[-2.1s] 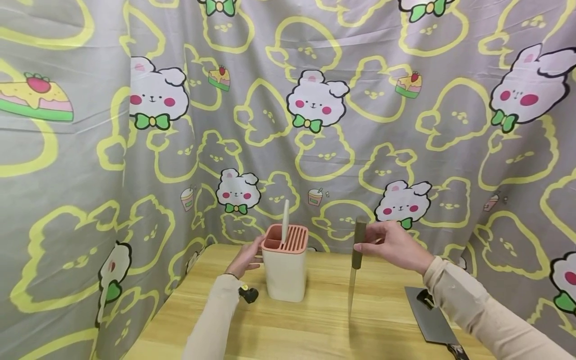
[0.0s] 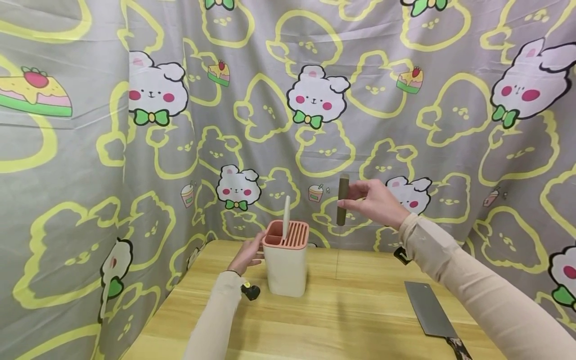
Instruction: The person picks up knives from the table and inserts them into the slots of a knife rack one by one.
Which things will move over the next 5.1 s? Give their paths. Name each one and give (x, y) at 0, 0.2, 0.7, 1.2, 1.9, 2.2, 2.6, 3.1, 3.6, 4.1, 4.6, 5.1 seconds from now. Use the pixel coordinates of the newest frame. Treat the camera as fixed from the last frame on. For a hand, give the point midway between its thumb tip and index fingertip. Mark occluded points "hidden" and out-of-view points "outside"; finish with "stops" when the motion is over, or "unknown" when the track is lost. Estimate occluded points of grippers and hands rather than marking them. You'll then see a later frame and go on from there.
knife with olive-green handle: (341, 215) (340, 211) (333, 201) (325, 196) (316, 190) (314, 187) (307, 187) (300, 186) (295, 189) (291, 191) (293, 197) (292, 204)
right hand: (341, 201) (338, 197) (331, 188) (323, 181) (313, 173) (311, 172) (303, 172) (295, 172) (289, 175) (286, 177) (288, 186) (289, 194)

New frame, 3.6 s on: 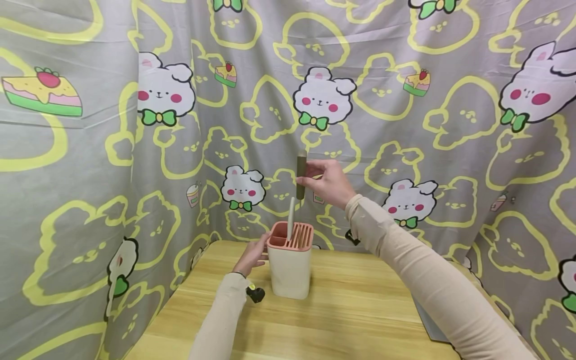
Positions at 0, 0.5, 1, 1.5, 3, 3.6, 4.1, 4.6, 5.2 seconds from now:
knife with olive-green handle: (301, 190) (297, 192) (298, 198) (298, 206) (298, 229) (295, 233) stops
right hand: (296, 176) (293, 178) (294, 187) (295, 195) (296, 222) (301, 220) (337, 235) (388, 257) (427, 293)

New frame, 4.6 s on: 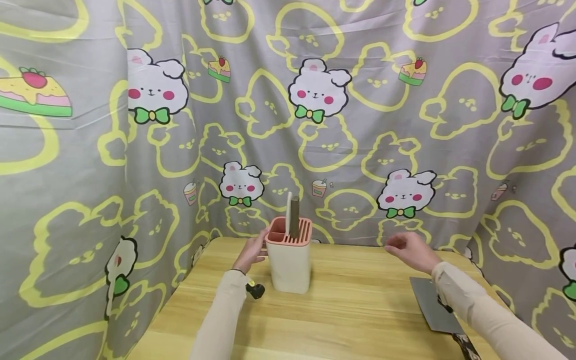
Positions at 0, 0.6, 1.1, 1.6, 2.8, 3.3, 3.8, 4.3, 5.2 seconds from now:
cleaver with dark patterned handle: (438, 316) (438, 316) (438, 316) (438, 316) (438, 316) (440, 312) (439, 312) (444, 313) (427, 306)
right hand: (386, 249) (425, 284) (454, 310) (472, 336) (472, 355) (461, 356) outside outside outside

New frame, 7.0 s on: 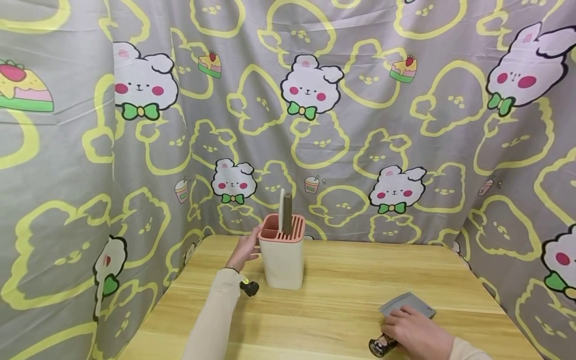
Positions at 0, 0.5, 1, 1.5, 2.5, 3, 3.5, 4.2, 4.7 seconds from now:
cleaver with dark patterned handle: (401, 309) (379, 324) (380, 301) (374, 297) (381, 277) (378, 270) (371, 261) (363, 246) (357, 237)
right hand: (390, 347) (385, 338) (379, 312) (383, 280) (385, 266) (380, 258) (375, 249) (365, 233) (361, 224)

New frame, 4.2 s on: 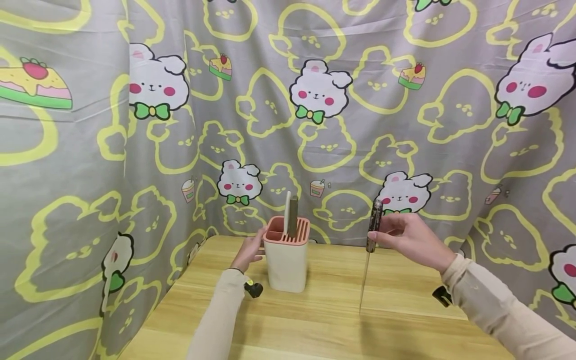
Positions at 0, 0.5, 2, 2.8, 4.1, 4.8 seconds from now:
cleaver with dark patterned handle: (370, 250) (364, 240) (345, 199) (326, 186) (303, 192) (302, 203)
right hand: (372, 237) (368, 228) (346, 184) (325, 171) (301, 181) (299, 193)

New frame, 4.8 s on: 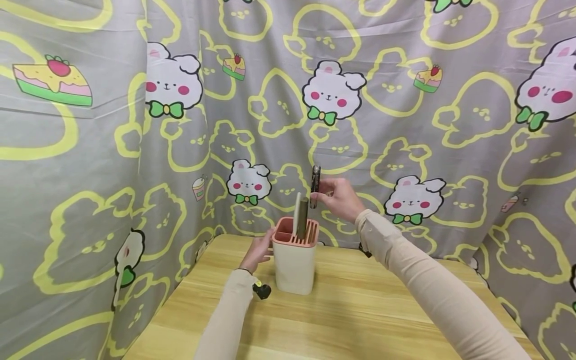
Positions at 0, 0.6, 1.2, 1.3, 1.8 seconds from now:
cleaver with dark patterned handle: (313, 205) (312, 215) (310, 228) (309, 231) (310, 234)
right hand: (311, 195) (310, 207) (309, 221) (309, 223) (309, 226)

